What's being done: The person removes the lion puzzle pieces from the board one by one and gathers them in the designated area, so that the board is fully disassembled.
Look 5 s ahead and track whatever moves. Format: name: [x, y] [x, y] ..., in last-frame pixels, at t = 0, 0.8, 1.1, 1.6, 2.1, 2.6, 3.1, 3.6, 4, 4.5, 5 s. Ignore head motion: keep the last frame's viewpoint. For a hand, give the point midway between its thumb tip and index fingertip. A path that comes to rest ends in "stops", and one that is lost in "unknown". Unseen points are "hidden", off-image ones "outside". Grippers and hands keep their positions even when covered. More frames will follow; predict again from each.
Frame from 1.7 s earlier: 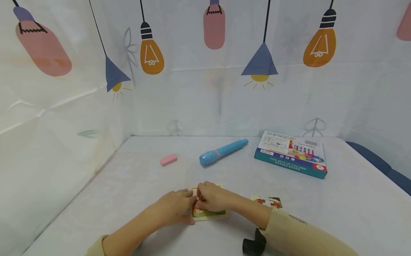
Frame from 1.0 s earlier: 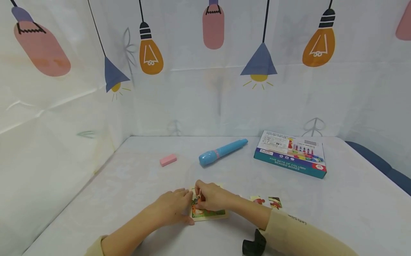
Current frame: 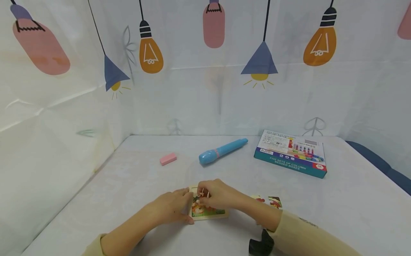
puzzle piece with green foliage and orange patch: [203, 197] [214, 200] [222, 201] [232, 205] [240, 212] [243, 218] stops
right hand: [200, 203] [216, 202] [224, 203] [235, 206] [241, 210] [245, 214] [244, 215] [243, 214] [243, 215] [243, 220] [244, 220]

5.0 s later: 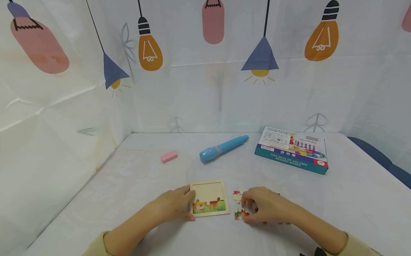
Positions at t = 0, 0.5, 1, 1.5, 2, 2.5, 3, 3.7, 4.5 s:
left hand: [195, 209] [196, 214] [209, 221] stops
right hand: [244, 217] [242, 212] [237, 213] [221, 212] stops

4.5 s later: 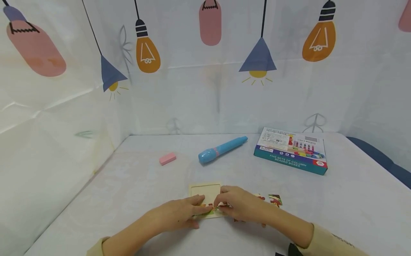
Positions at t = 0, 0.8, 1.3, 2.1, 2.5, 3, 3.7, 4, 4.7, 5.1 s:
green corner puzzle piece with lion tail: [220, 208] [228, 206] [241, 212] [263, 220] [273, 223] [284, 235] [294, 246] stops
right hand: [218, 213] [225, 209] [237, 211] [258, 218] [270, 220] [280, 231] [287, 240] [287, 239] [286, 242] [287, 242]

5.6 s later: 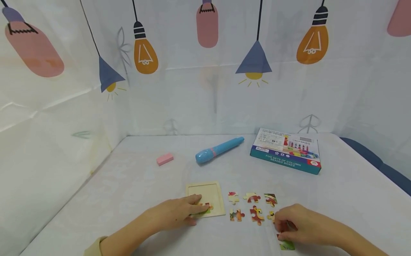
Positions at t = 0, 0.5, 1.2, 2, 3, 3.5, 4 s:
left hand: [204, 220] [203, 220] [199, 217] [196, 220] stops
right hand: [281, 240] [276, 234] [244, 218] [215, 228] [202, 221] [203, 217] [202, 214]

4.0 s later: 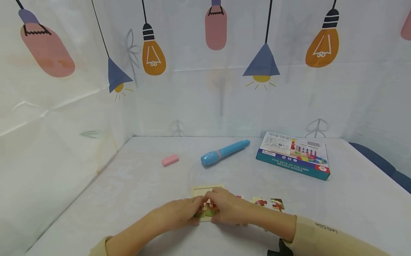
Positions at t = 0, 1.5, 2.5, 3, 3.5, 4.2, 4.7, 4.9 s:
puzzle piece with lion body and grass: [210, 209] [215, 213] [243, 213] [252, 221] [263, 235] [272, 247] stops
right hand: [207, 216] [215, 216] [243, 212] [254, 220] [264, 231] [272, 242] [270, 240] [269, 239]

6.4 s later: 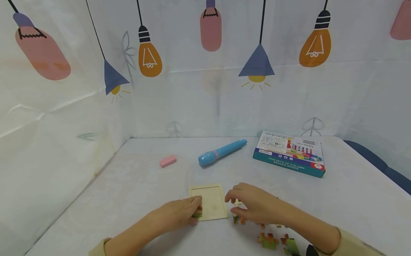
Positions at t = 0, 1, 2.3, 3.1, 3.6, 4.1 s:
right hand: [229, 211] [207, 220] [201, 217] [201, 211] [199, 215] [202, 211]

